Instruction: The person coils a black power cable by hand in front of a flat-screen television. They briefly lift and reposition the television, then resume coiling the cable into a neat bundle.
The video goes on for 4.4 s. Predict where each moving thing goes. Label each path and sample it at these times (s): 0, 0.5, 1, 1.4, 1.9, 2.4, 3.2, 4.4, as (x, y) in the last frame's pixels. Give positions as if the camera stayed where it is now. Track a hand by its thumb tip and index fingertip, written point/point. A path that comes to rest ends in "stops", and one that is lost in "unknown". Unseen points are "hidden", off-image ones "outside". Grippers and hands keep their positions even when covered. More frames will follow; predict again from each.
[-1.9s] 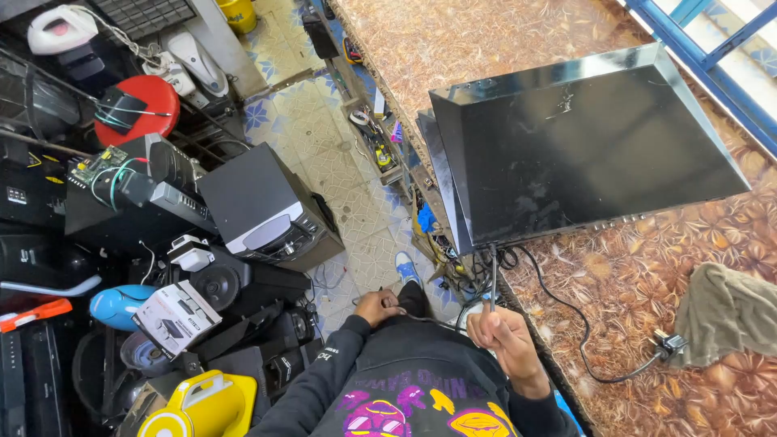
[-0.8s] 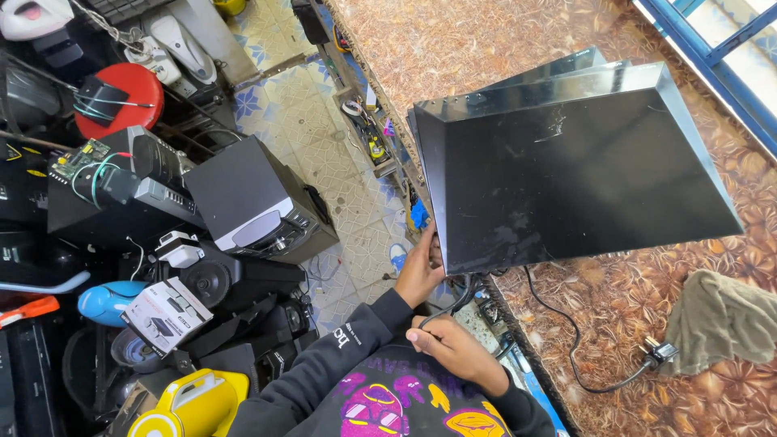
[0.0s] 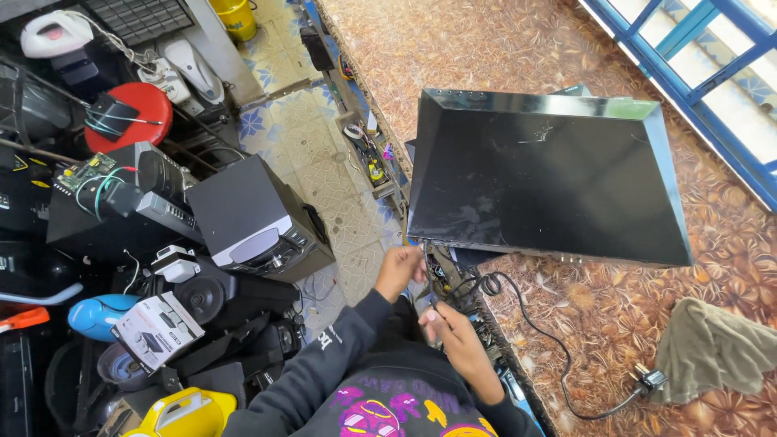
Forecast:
black power cable: (427, 289) (423, 305) (428, 300) (433, 281) (427, 292) (433, 287) (433, 289) (424, 310)
left hand: (423, 245)/(425, 272) (426, 263)/(443, 259) (420, 285)/(442, 263) (437, 292)/(437, 295) (429, 306)/(435, 314) (448, 298)/(439, 311) (434, 274)/(432, 320) (414, 289)/(447, 300)
right hand: (429, 311)/(426, 332) (423, 321)/(415, 353) (448, 338)/(439, 325) (444, 286)/(435, 281) (451, 302)/(445, 293) (442, 290)/(440, 274) (456, 293)/(446, 320) (416, 361)/(422, 370)

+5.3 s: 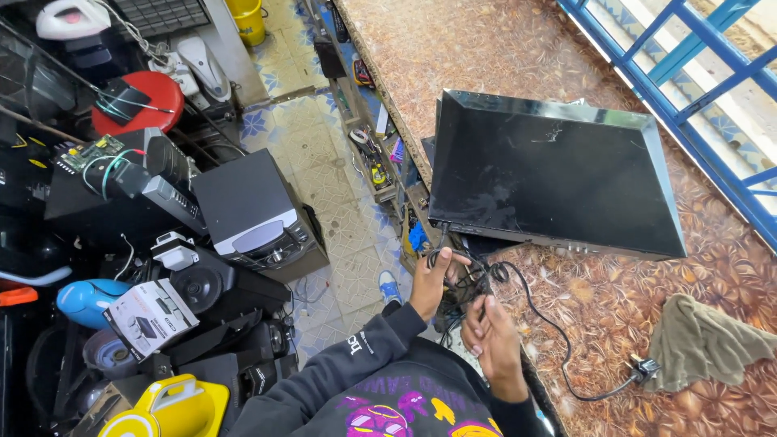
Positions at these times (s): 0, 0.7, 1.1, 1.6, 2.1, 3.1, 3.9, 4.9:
black power cable: (461, 267) (442, 280) (446, 265) (448, 272) (451, 273) (445, 274) (445, 274) (455, 276)
left hand: (447, 248)/(469, 266) (453, 259)/(458, 282) (468, 279)/(457, 282) (431, 237)/(438, 272) (458, 260)/(468, 272) (447, 252)/(466, 269) (462, 250)/(442, 279) (466, 255)/(466, 287)
right hand: (491, 299)/(475, 310) (419, 342)/(431, 342) (454, 253)/(471, 257) (456, 308)/(444, 330) (436, 320)/(445, 328) (459, 287)/(450, 311) (453, 311)/(453, 303) (475, 270)/(482, 269)

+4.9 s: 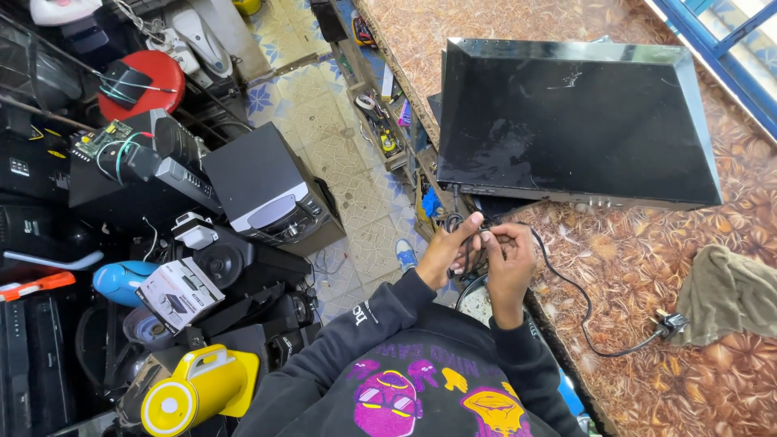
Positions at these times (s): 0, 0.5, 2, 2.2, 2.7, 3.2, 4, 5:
black power cable: (466, 237) (469, 243) (471, 244) (472, 245) (473, 247) (465, 240) (475, 239) (482, 227)
left hand: (478, 215)/(478, 247) (469, 210)/(467, 244) (466, 210)/(476, 238) (465, 211)/(475, 238) (469, 211)/(478, 243) (469, 211)/(480, 243) (473, 239)/(489, 216) (489, 231)/(482, 222)
right hand: (488, 230)/(495, 229) (465, 264)/(476, 251) (492, 249)/(476, 240) (494, 249)/(479, 240) (469, 263)/(481, 232) (467, 248)/(469, 236) (467, 238)/(471, 235) (480, 229)/(479, 205)

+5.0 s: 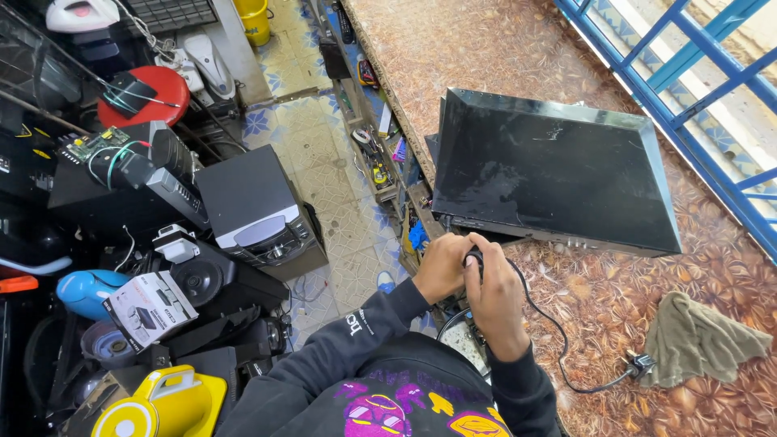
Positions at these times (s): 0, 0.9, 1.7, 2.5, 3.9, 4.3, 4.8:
black power cable: (472, 257) (476, 260) (439, 245) (452, 246) (452, 214) (453, 216) (469, 233)
left hand: (477, 263)/(471, 254) (483, 264)/(474, 258) (451, 223)/(455, 248) (453, 228)/(453, 252) (443, 197)/(459, 221) (468, 208)/(474, 204) (472, 222)/(484, 213)
right hand: (472, 258)/(472, 236) (479, 260)/(469, 242) (471, 283)/(477, 294) (459, 251)/(466, 229) (465, 219)/(465, 208) (463, 206)/(459, 193) (480, 210)/(464, 211)

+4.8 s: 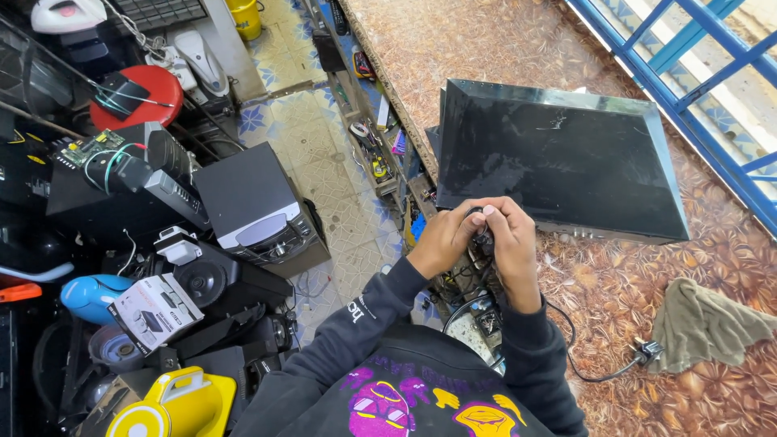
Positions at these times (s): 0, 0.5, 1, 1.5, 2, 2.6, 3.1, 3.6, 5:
left hand: (482, 216)/(493, 206) (464, 211)/(485, 193) (463, 214)/(486, 189) (453, 211)/(478, 186) (460, 223)/(479, 189) (462, 216)/(484, 190) (466, 202)/(482, 210) (490, 225)/(494, 212) (486, 215)/(469, 237)
right hand: (489, 204)/(473, 204) (488, 209)/(478, 207) (486, 208)/(476, 207) (475, 209)/(469, 207) (467, 223)/(458, 219) (478, 243)/(478, 237) (473, 233)/(475, 233) (490, 225)/(491, 219) (473, 259)/(471, 243)

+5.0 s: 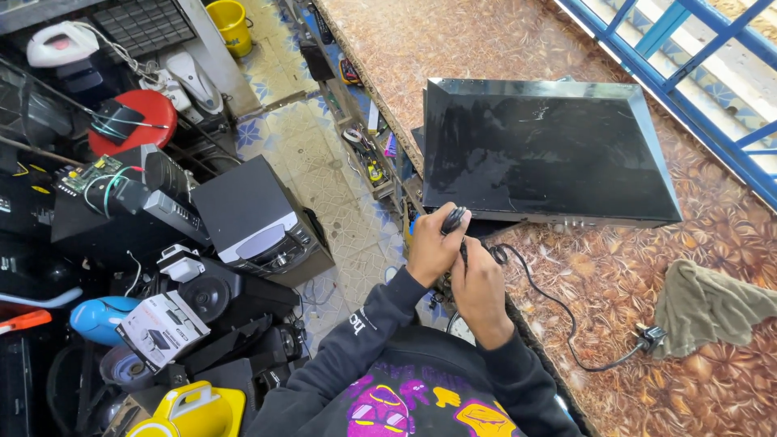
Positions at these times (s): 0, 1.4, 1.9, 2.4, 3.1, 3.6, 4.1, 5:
black power cable: (455, 225) (460, 242) (458, 241) (469, 236) (495, 270) (499, 262) (503, 254) (451, 259)
left hand: (466, 211)/(452, 234) (478, 228)/(471, 241) (478, 234)/(465, 245) (491, 232)/(465, 240) (490, 261)/(494, 258) unknown
right hand: (459, 255)/(456, 240) (468, 258)/(462, 256) (466, 253)/(465, 261) (473, 265)/(470, 289) unknown

